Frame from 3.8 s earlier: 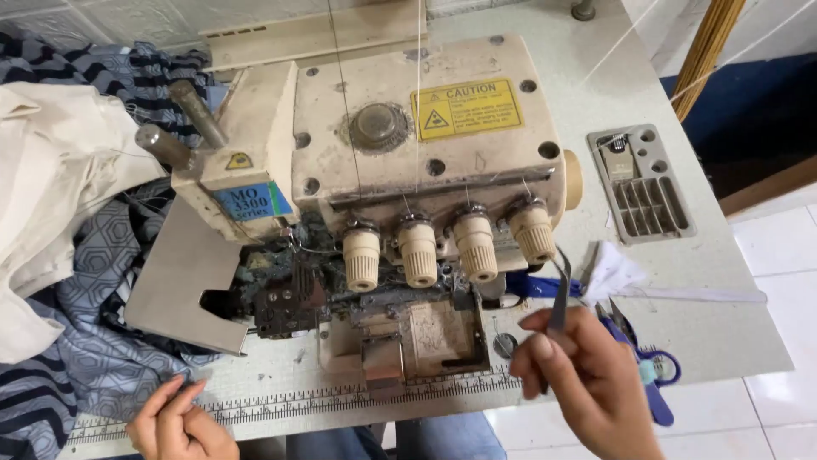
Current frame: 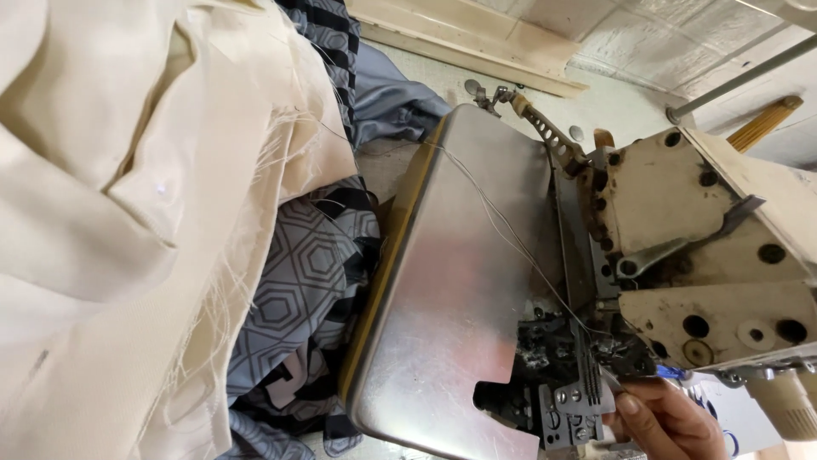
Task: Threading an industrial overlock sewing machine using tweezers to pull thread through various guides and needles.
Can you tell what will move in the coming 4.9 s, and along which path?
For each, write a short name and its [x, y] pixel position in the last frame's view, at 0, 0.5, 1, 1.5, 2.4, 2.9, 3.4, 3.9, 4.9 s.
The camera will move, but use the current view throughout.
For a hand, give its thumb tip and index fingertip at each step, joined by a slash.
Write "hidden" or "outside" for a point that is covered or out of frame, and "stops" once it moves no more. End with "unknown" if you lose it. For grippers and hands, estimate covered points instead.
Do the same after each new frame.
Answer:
curved metal tweezers: [613, 383] [620, 381] [613, 380] [609, 373] [612, 376] [600, 369] [600, 369] [609, 375] [661, 421]
right hand: [624, 402]/[613, 400] [629, 395]/[627, 379] [619, 394]/[612, 382] [620, 389]/[605, 379] [624, 389]/[609, 389] [614, 391]/[604, 370] [606, 389]/[599, 368] [622, 390]/[606, 405] [674, 446]/[656, 450]

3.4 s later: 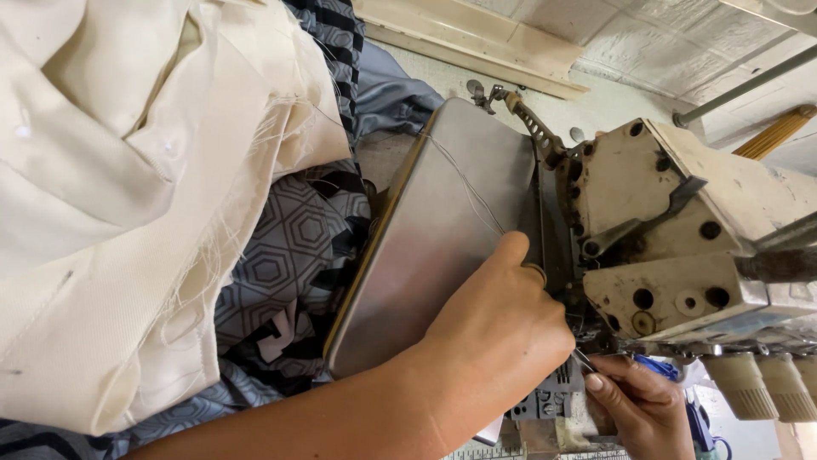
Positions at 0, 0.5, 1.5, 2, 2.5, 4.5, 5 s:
curved metal tweezers: [587, 365] [592, 368] [639, 414] outside outside hidden hidden
left hand: [517, 342]/[511, 368] [508, 346]/[516, 368] [600, 380]/[613, 393] [623, 385]/[654, 423] outside outside outside
right hand: [592, 385]/[587, 364] [603, 383]/[588, 397] [651, 438]/[633, 442] outside outside unknown

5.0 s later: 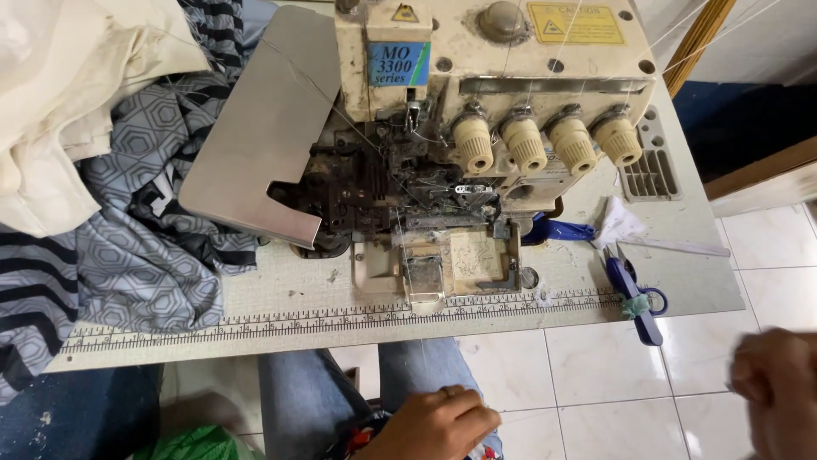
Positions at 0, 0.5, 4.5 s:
curved metal tweezers: hidden [478, 408] [626, 380]
white sewing thread: [403, 275] [404, 357] hidden
left hand: [490, 436]/[490, 426] [430, 453]/[449, 443] [279, 338]/[281, 334]
right hand: [743, 330]/[749, 363] [449, 410]/[473, 423] [613, 391]/[623, 381]

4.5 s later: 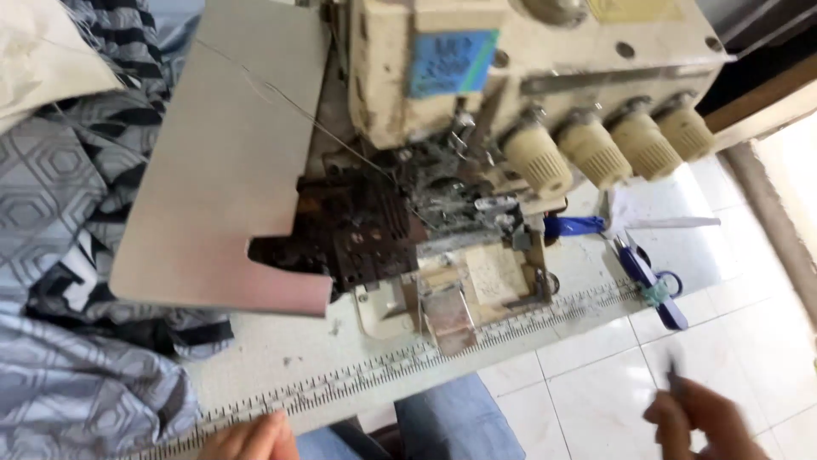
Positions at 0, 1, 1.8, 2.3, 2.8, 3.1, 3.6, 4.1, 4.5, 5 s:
curved metal tweezers: [674, 381] [507, 269] [505, 283] [563, 304] [617, 322] [646, 332] [494, 263] [508, 286] [563, 449] outside
white sewing thread: hidden [425, 290] [425, 264] hidden hidden hidden hidden [461, 253] [480, 324] [509, 369]
left hand: [275, 417]/[277, 411] outside/[434, 433] outside/[385, 435] [501, 403]/[519, 394] outside outside/[339, 454] outside/[405, 436] outside/[413, 438] [512, 457]/[506, 412] outside
right hand: [664, 396]/[670, 381] [515, 277]/[502, 258] [515, 303]/[500, 278] [628, 424]/[610, 411] unknown

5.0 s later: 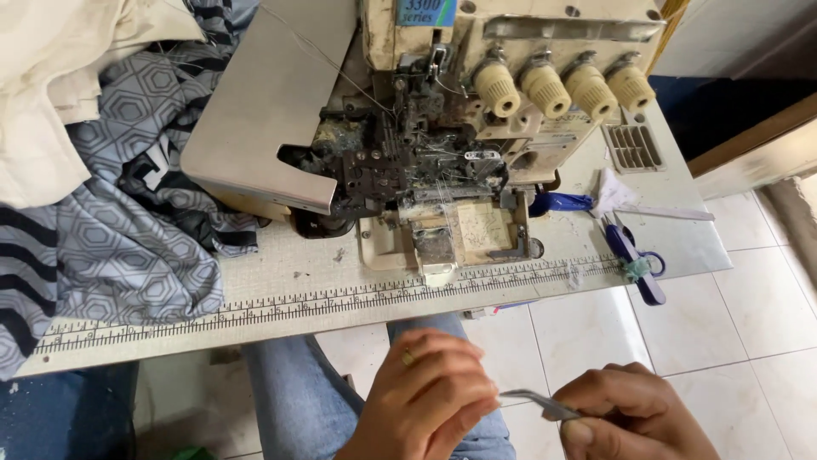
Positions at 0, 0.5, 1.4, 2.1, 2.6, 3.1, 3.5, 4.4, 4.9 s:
curved metal tweezers: [555, 409] outside outside [623, 452] [515, 374] [533, 363] [470, 263] [448, 241] [449, 244]
white sewing thread: [453, 249] hidden hidden [461, 235] [451, 219] [447, 202] [442, 192] [435, 179] [435, 182]
left hand: [497, 397]/[486, 393] [461, 457]/[472, 445] outside [415, 346]/[429, 352] [466, 283]/[474, 293] [463, 251]/[469, 231] [336, 264]/[351, 241] [311, 263]/[328, 256] [311, 265]/[328, 257]
right hand: [566, 431]/[549, 426] outside outside outside/[620, 459] [517, 393]/[511, 380] [523, 351]/[513, 357] [469, 240]/[468, 248] [446, 216]/[446, 226] [446, 218]/[448, 230]

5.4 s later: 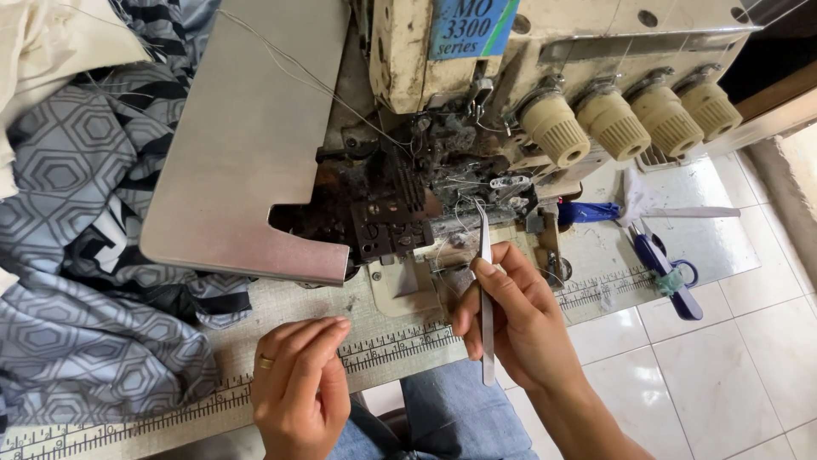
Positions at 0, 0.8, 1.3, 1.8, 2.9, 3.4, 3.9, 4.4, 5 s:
curved metal tweezers: [486, 291] [491, 290] [486, 285] [483, 283] [555, 385] [594, 386] [586, 386] [579, 377] [522, 290]
white sewing thread: [460, 215] [462, 214] [463, 212] [461, 211] [502, 253] [532, 245] [533, 253] [525, 247] [489, 224]
left hand: [324, 334]/[346, 323] [328, 334]/[348, 322] [329, 334]/[348, 322] [326, 333]/[346, 321] [518, 324]/[513, 301] [557, 304]/[567, 306] [569, 312]/[577, 308] [540, 311]/[550, 291] [376, 340]/[385, 318]
right hand: [481, 264]/[484, 274] [485, 262]/[488, 274] [482, 255]/[485, 267] [479, 253]/[482, 264] [544, 376]/[542, 382] [585, 377]/[579, 386] [579, 380]/[572, 388] [571, 365]/[569, 371] [512, 258]/[518, 273]

